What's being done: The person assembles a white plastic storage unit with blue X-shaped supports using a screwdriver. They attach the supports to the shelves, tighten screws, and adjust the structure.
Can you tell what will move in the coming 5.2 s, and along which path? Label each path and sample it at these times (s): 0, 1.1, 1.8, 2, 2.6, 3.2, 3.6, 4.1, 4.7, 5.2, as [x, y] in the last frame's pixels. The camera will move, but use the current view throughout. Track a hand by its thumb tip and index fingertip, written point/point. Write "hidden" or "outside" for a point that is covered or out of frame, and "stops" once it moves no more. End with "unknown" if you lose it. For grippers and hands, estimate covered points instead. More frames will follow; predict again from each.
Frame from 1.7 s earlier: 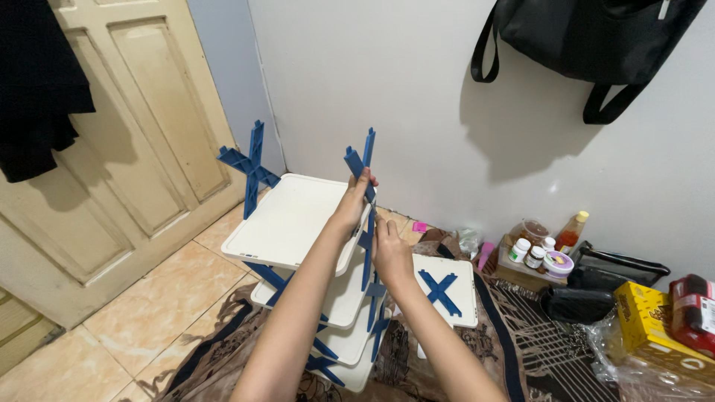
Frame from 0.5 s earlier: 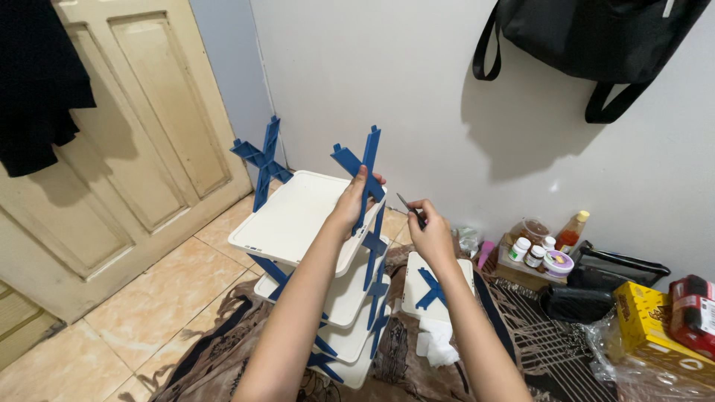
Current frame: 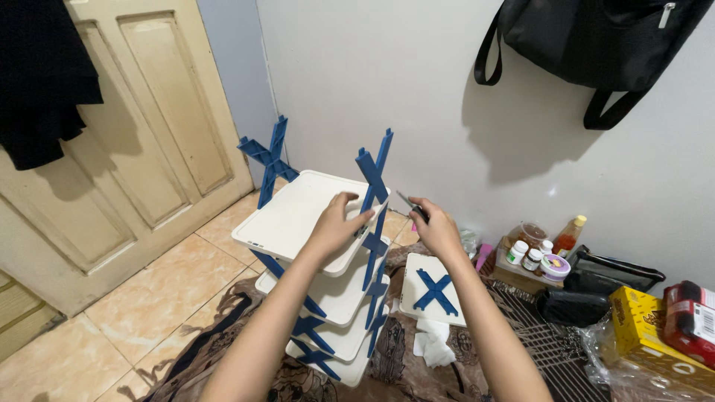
white shelf rack with blue X supports: [318, 257] [314, 257] [315, 259] [315, 258] [316, 260] [315, 264] [313, 264] [314, 255] [333, 264] [329, 272]
black-handled screwdriver: [413, 207] [390, 225] [405, 216] [404, 218] [402, 218] [390, 231] [391, 226] [401, 152] [371, 185] [390, 252]
left hand: [371, 213]/[352, 199] [364, 212]/[366, 207] [368, 216]/[369, 210] [368, 216]/[370, 209] [370, 215]/[367, 208] [371, 207]/[373, 208] [361, 210]/[351, 206] [324, 247]/[339, 225] [279, 235]/[286, 201] [332, 220]/[324, 212]
right hand: [410, 212]/[414, 197] [388, 228]/[387, 217] [403, 219]/[398, 211] [398, 220]/[395, 214] [395, 221]/[395, 214] [381, 233]/[388, 219] [386, 220]/[385, 215] [376, 158]/[391, 159] [341, 205]/[354, 194] [387, 257]/[381, 244]

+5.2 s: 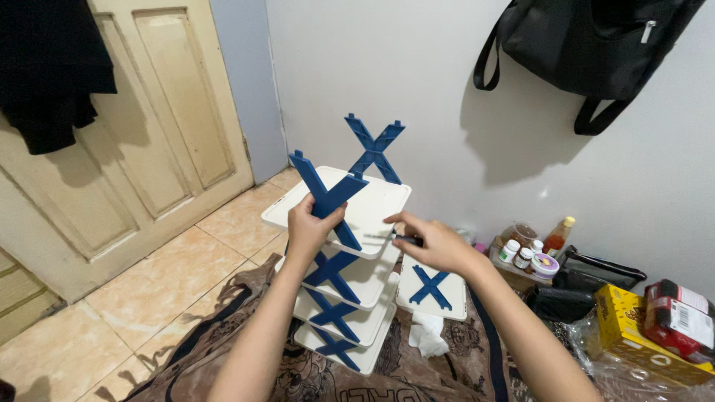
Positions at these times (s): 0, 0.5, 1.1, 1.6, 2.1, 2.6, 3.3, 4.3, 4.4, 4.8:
black-handled screwdriver: [399, 238] [393, 248] [399, 232] [401, 235] [401, 242] [388, 237] [387, 234] stops
left hand: [346, 206]/[338, 199] [345, 208]/[335, 201] [329, 182]/[318, 178] [372, 181]/[356, 194] [376, 193]/[362, 217] [373, 201]/[366, 224] [374, 198]/[367, 222] [370, 196]/[363, 221] stops
right hand: [396, 242]/[390, 230] [390, 256]/[383, 251] [395, 238]/[392, 221] [398, 243]/[390, 227] [399, 247]/[394, 233] [393, 254]/[390, 240] [386, 254]/[389, 236] [379, 251]/[384, 233] [382, 250]/[384, 238] [383, 238]/[385, 235]

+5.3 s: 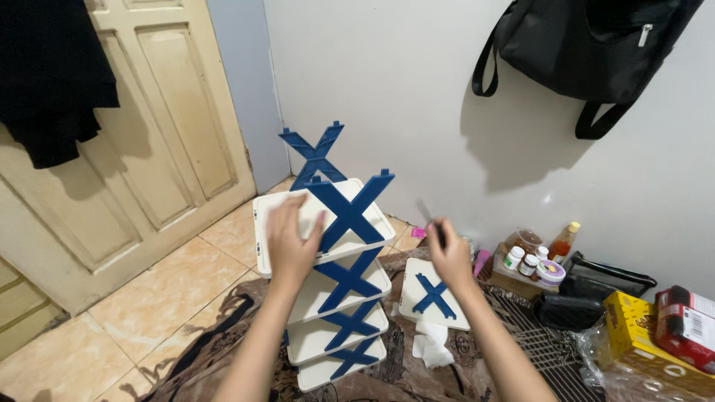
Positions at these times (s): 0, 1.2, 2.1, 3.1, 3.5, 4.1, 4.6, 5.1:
white shelf rack with blue X supports: [328, 262] [344, 255] [350, 251] [353, 247] [349, 248] [348, 250] [343, 250] [340, 251]
black-handled screwdriver: [433, 226] [416, 248] [436, 235] [423, 224] [419, 230] [414, 230] [407, 236] [427, 246]
left hand: [322, 215]/[306, 201] [286, 197]/[276, 188] [412, 245]/[389, 212] [421, 197]/[400, 170] [415, 206]/[397, 174] [411, 208]/[396, 179] [406, 208]/[386, 171] [404, 210]/[387, 177]
right hand: [429, 226]/[430, 225] [401, 250]/[408, 240] [429, 240]/[429, 230] [428, 234]/[422, 229] [424, 240]/[418, 232] [420, 240]/[418, 233] [420, 251]/[413, 236] [424, 250]/[423, 237]

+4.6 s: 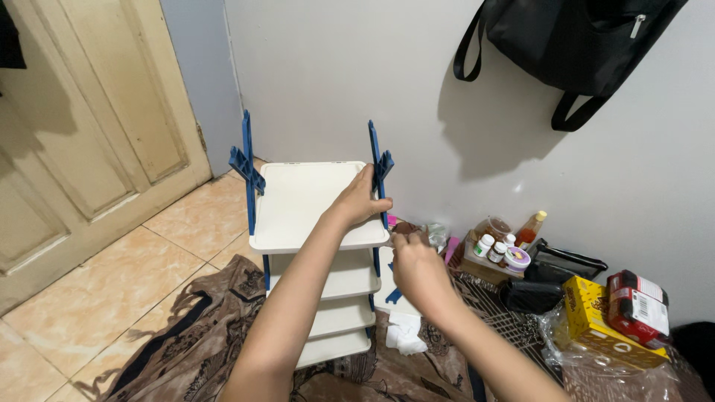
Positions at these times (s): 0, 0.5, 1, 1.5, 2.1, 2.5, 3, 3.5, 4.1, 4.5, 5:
white shelf rack with blue X supports: [320, 249] [317, 251] [319, 252] [321, 250] [320, 244] [320, 245] [320, 244] [309, 235] [323, 235] [317, 242] [339, 255]
black-handled screwdriver: [392, 236] [416, 249] [413, 247] [427, 245] [416, 239] [410, 234] [411, 232] [386, 228] [411, 219] [400, 213] [412, 183]
left hand: [389, 205]/[367, 163] [387, 207]/[368, 170] [391, 206]/[369, 167] [393, 194]/[368, 141] [390, 170]/[382, 148] [388, 171]/[382, 149] [388, 172]/[382, 153] [367, 168]/[358, 130] [373, 171]/[369, 145] [234, 218]/[220, 209] [310, 253]/[308, 230]
right hand: [407, 253]/[399, 235] [413, 253]/[411, 238] [408, 250]/[403, 236] [420, 251]/[413, 235] [411, 244]/[404, 230] [409, 237]/[403, 229] [410, 237]/[404, 229] [389, 236]/[384, 226] [401, 224]/[409, 212] [383, 218]/[395, 227] [401, 192]/[406, 191]

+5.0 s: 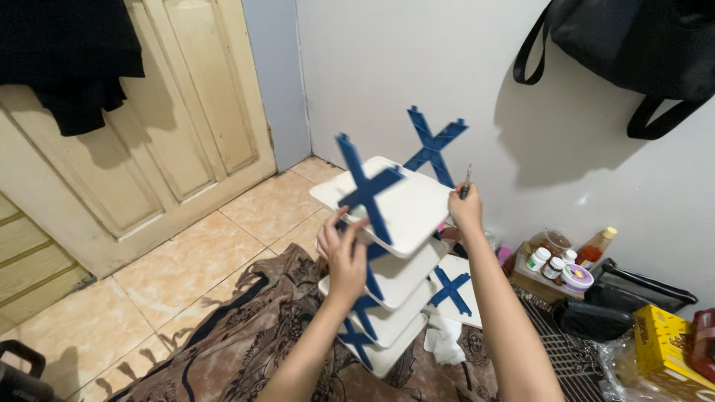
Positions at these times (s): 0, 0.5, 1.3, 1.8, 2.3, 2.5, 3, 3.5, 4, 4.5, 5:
white shelf rack with blue X supports: [385, 248] [383, 255] [383, 254] [382, 253] [380, 254] [385, 253] [381, 255] [382, 246] [365, 231] [361, 242] [383, 238]
black-handled screwdriver: [466, 184] [459, 179] [456, 180] [455, 179] [452, 181] [459, 180] [457, 180] [458, 180] [418, 243] [438, 201] [380, 200]
left hand: [358, 240]/[358, 219] [342, 209]/[344, 207] [337, 205]/[339, 208] [344, 213]/[335, 209] [341, 210]/[338, 205] [337, 218]/[335, 216] [315, 199]/[294, 193] [385, 226]/[333, 212] [311, 176]/[319, 167] [377, 241]/[323, 238] [325, 180]/[329, 171]
right hand: [453, 193]/[459, 192] [453, 196]/[463, 188] [451, 195]/[460, 190] [450, 195]/[461, 189] [450, 197]/[460, 192] [452, 194]/[465, 188] [451, 196]/[461, 192] [447, 193]/[455, 189] [398, 241]/[417, 222] [430, 180]/[422, 181] [361, 219]/[366, 212]

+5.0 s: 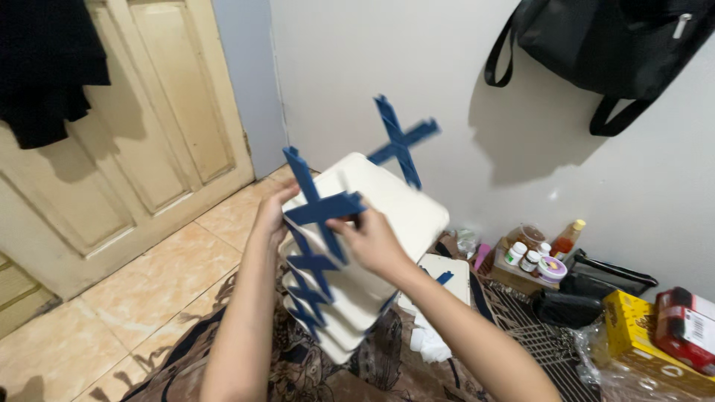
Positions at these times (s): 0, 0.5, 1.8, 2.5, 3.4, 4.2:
white shelf rack with blue X supports: [357, 240] [346, 247] [356, 249] [361, 238] [348, 240] [378, 235]
black-handled screwdriver: [351, 203] [356, 189] [388, 182] [381, 198] [374, 195] [368, 192]
left hand: [297, 186]/[301, 176] [271, 212]/[265, 199] [344, 156]/[333, 164] [342, 162]/[332, 169] [326, 167]/[320, 173] [324, 183]/[327, 175]
right hand: [333, 223]/[338, 216] [342, 213]/[342, 206] [392, 196]/[396, 182] [381, 208]/[385, 197] [374, 204]/[376, 195] [372, 199]/[367, 186]

